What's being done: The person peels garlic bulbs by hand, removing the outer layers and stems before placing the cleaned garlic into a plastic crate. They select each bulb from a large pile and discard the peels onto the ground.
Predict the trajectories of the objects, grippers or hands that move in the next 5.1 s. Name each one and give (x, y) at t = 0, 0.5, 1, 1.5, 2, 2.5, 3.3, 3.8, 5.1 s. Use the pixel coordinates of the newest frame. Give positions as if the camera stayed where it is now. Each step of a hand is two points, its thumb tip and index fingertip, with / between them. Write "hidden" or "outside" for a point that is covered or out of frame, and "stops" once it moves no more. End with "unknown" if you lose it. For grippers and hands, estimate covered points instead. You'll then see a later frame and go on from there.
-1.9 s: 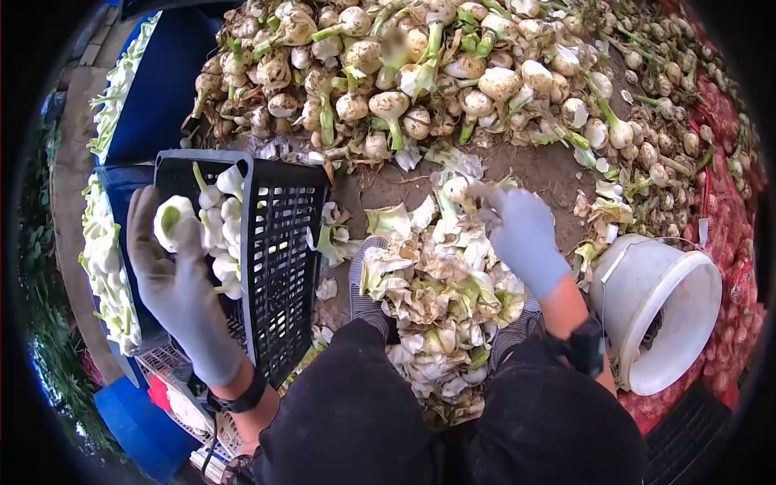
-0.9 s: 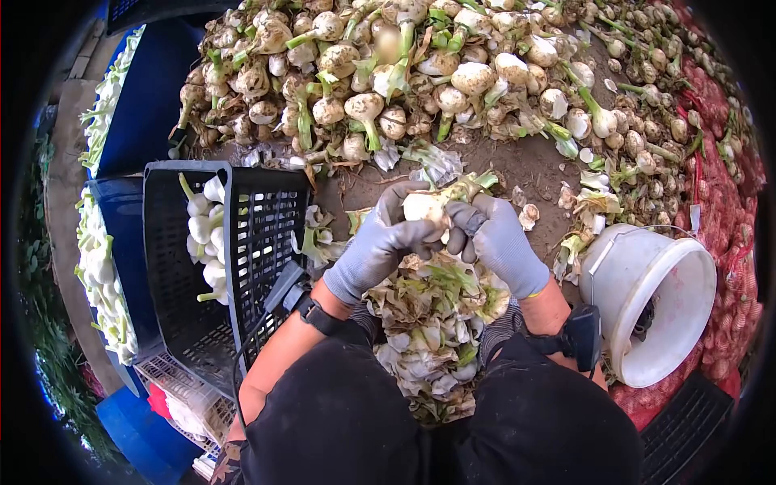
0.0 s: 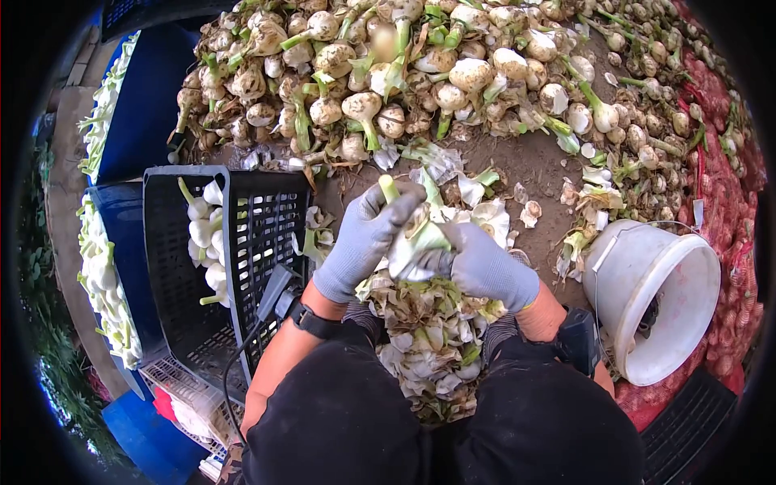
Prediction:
garlic bulb with green stem: (410, 236) (372, 201) (352, 189) hidden hidden hidden hidden hidden hidden
garlic bulb with green stem: (510, 64) (510, 64) (510, 64) (510, 64) (446, 225) (436, 207) (417, 228) (182, 230) hidden
large garlic bulb with stem: (554, 98) (554, 98) (554, 98) (554, 98) (554, 98) (554, 98) (554, 98) (554, 98) (425, 211)
left hand: (414, 199)/(424, 194) (335, 168)/(387, 165) (327, 177)/(354, 163) (328, 178)/(322, 136) (455, 258)/(455, 192) (414, 198)/(439, 187) (417, 198)/(420, 197) (162, 223)/(162, 203) (396, 178)/(444, 177)
right hand: (420, 256)/(411, 248) (464, 248)/(464, 219) (403, 302)/(397, 294) (523, 82)/(502, 48) (466, 202)/(447, 217) (462, 212)/(466, 220) (440, 238)/(435, 230) (516, 222)/(495, 207) (464, 220)/(467, 209)

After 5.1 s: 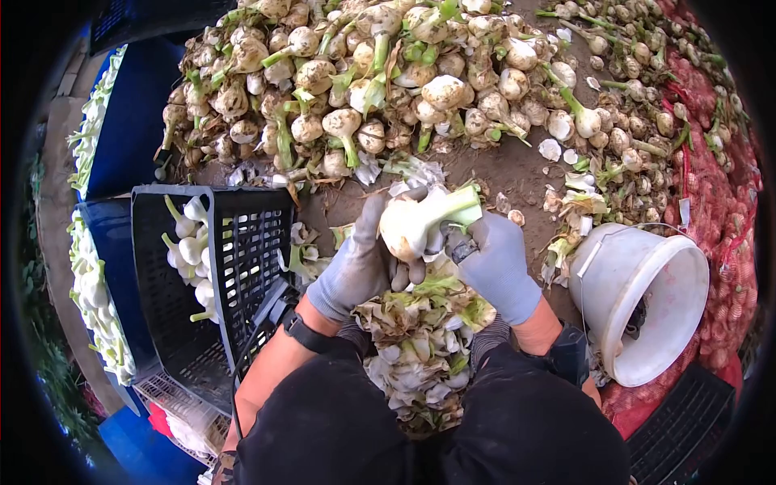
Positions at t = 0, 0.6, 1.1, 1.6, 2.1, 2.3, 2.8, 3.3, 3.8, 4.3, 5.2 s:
large garlic bulb with stem: (406, 227) (399, 225) (359, 228) (317, 197) (143, 270) (153, 309) hidden hidden hidden hidden hidden
garlic bulb with green stem: (445, 92) (445, 92) (445, 92) (445, 92) (470, 67) (452, 100) (405, 244) (399, 238) (388, 220) (400, 233) (351, 215)
left hand: (373, 199)/(423, 193) (420, 234)/(405, 192) (320, 198)/(360, 197) (281, 188)/(312, 174) (175, 247)/(143, 219) (355, 206)/(341, 169) (416, 269)/(400, 195) (413, 263)/(411, 210) (388, 219)/(401, 192) (408, 232)/(401, 203) (330, 204)/(354, 193)
right hand: (444, 235)/(447, 223) (418, 254)/(410, 236) (468, 250)/(466, 239) (526, 371)/(497, 366) (444, 105)/(435, 75) (446, 106)/(446, 82) (411, 227)/(409, 238) (423, 227)/(418, 254) (414, 236)/(412, 215) (411, 248)/(402, 238) (405, 300)/(385, 291)

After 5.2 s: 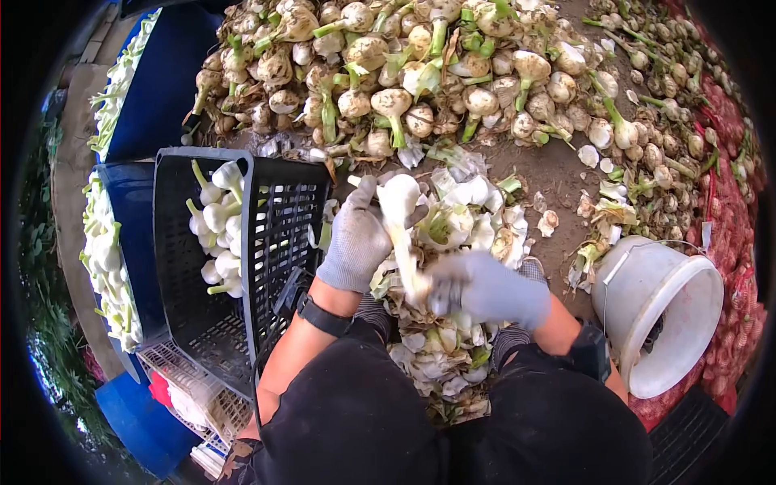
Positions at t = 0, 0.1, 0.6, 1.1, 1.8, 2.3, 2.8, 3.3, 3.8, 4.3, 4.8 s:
garlic bulb with green stem: hidden hidden (546, 138) (473, 210) (447, 204) (437, 200) (447, 231) (377, 198) (407, 210) (431, 227) (435, 232)
small garlic bulb with stem: hidden hidden (495, 151) (495, 151) (495, 151) (495, 151) (495, 151) (495, 151) (495, 151) (462, 197) (462, 211)
left hand: (377, 182)/(403, 174) (370, 179)/(395, 177) (336, 175)/(335, 138) (482, 235)/(489, 181) (433, 191)/(464, 179) (442, 200)/(438, 171) (465, 228)/(463, 211) (362, 166)/(385, 161) (410, 182)/(416, 171) (465, 222)/(460, 174) (472, 230)/(469, 187)
right hand: (448, 287)/(428, 276) (443, 331)/(417, 327) (545, 143)/(547, 126) (493, 203)/(480, 209) (479, 213)/(478, 201) (472, 237)/(453, 220) (486, 193)/(474, 175) (482, 233)/(498, 210) (480, 216)/(476, 200) (505, 189)/(486, 176) (481, 201)/(469, 217)

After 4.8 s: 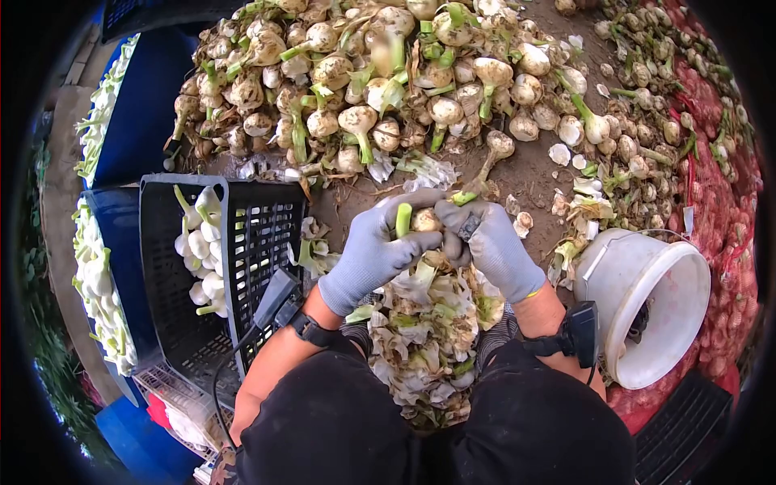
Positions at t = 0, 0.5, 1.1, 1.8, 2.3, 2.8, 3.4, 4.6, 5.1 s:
garlic bulb with green stem: (401, 244) (408, 248) (406, 260) (394, 248) (365, 235) (148, 130) hidden hidden hidden
small garlic bulb with stem: (426, 222) (432, 225) (415, 212) (425, 230) (387, 192) (139, 91) hidden hidden hidden
garlic bulb with thick green stem: (492, 73) (492, 73) (492, 73) (492, 73) (492, 73) (492, 73) (492, 217) (425, 189) (412, 207)
left hand: (437, 239)/(433, 198) (444, 243)/(435, 189) (400, 204)/(428, 186) (419, 249)/(422, 223) (366, 184)/(393, 182) (120, 103)/(150, 85) (465, 230)/(468, 216) (413, 329)/(418, 316) (433, 238)/(428, 188)
right hand: (444, 210)/(435, 227) (445, 205)/(441, 234) (441, 214)/(433, 207) (480, 207)/(475, 202) (414, 201)/(417, 172) (433, 253)/(417, 241) (449, 221)/(433, 178) (450, 262)/(441, 246) (454, 201)/(452, 164)

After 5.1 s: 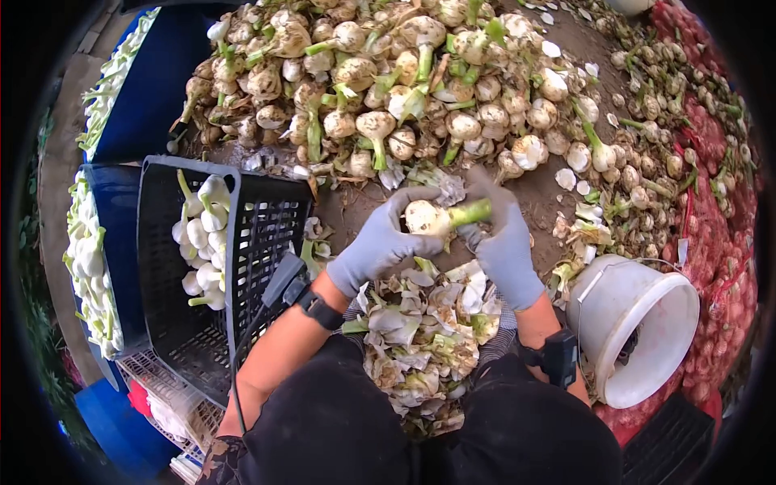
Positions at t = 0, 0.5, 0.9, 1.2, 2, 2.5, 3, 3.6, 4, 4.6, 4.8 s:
garlic bulb with thick green stem: (426, 219) (435, 224) (436, 234) (422, 223) (384, 235) (240, 201) (144, 236) hidden hidden hidden hidden
small garlic bulb with long stem: (509, 165) (509, 165) (509, 165) (509, 165) (509, 165) (509, 165) (510, 163) (448, 229) (432, 223) (430, 225) (424, 225)
left hand: (445, 252)/(442, 202) (450, 250)/(439, 196) (450, 259)/(439, 197) (411, 212)/(440, 215) (364, 182)/(412, 191) (168, 198)/(220, 154) (147, 213)/(111, 179) (452, 255)/(463, 198) (441, 254)/(441, 197) (437, 226)/(435, 203) (407, 202)/(402, 176)
right hand: (467, 218)/(470, 182) (473, 221)/(459, 231) (469, 227)/(453, 232) (454, 228)/(453, 222) (474, 275)/(469, 264) (408, 280)/(405, 226) (488, 187)/(482, 172) (468, 226)/(456, 223) (461, 229)/(449, 235) (456, 230)/(451, 224) (453, 238)/(445, 229)

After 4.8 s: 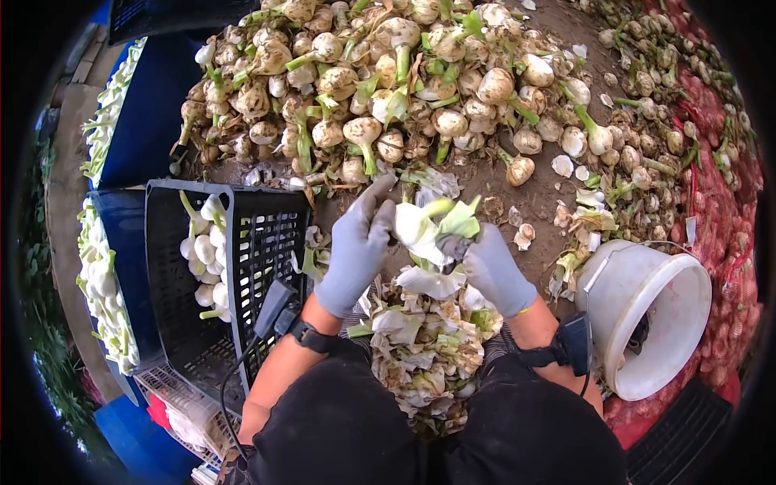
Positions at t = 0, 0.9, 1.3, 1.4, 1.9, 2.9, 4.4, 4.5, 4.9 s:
small garlic bulb with long stem: (413, 226) (389, 184) hidden hidden hidden hidden hidden hidden hidden
garlic bulb with short stem: (519, 170) (519, 170) (523, 166) (528, 193) (425, 238) (407, 225) (342, 200) (355, 205) (369, 216)
left hand: (393, 205)/(388, 179) (344, 156)/(364, 140) (338, 142)/(356, 119) (408, 197)/(409, 171) (444, 263)/(437, 200) (421, 229)/(414, 198) (369, 205)/(376, 182) (333, 174)/(365, 169) (368, 196)/(385, 188)
right hand: (444, 236)/(435, 227) (409, 253)/(401, 245) (517, 176)/(520, 162) (521, 196)/(522, 185) (451, 215)/(443, 231) (426, 259)/(424, 244) (403, 283)/(388, 261) (408, 289)/(388, 266) (409, 238)/(411, 225)

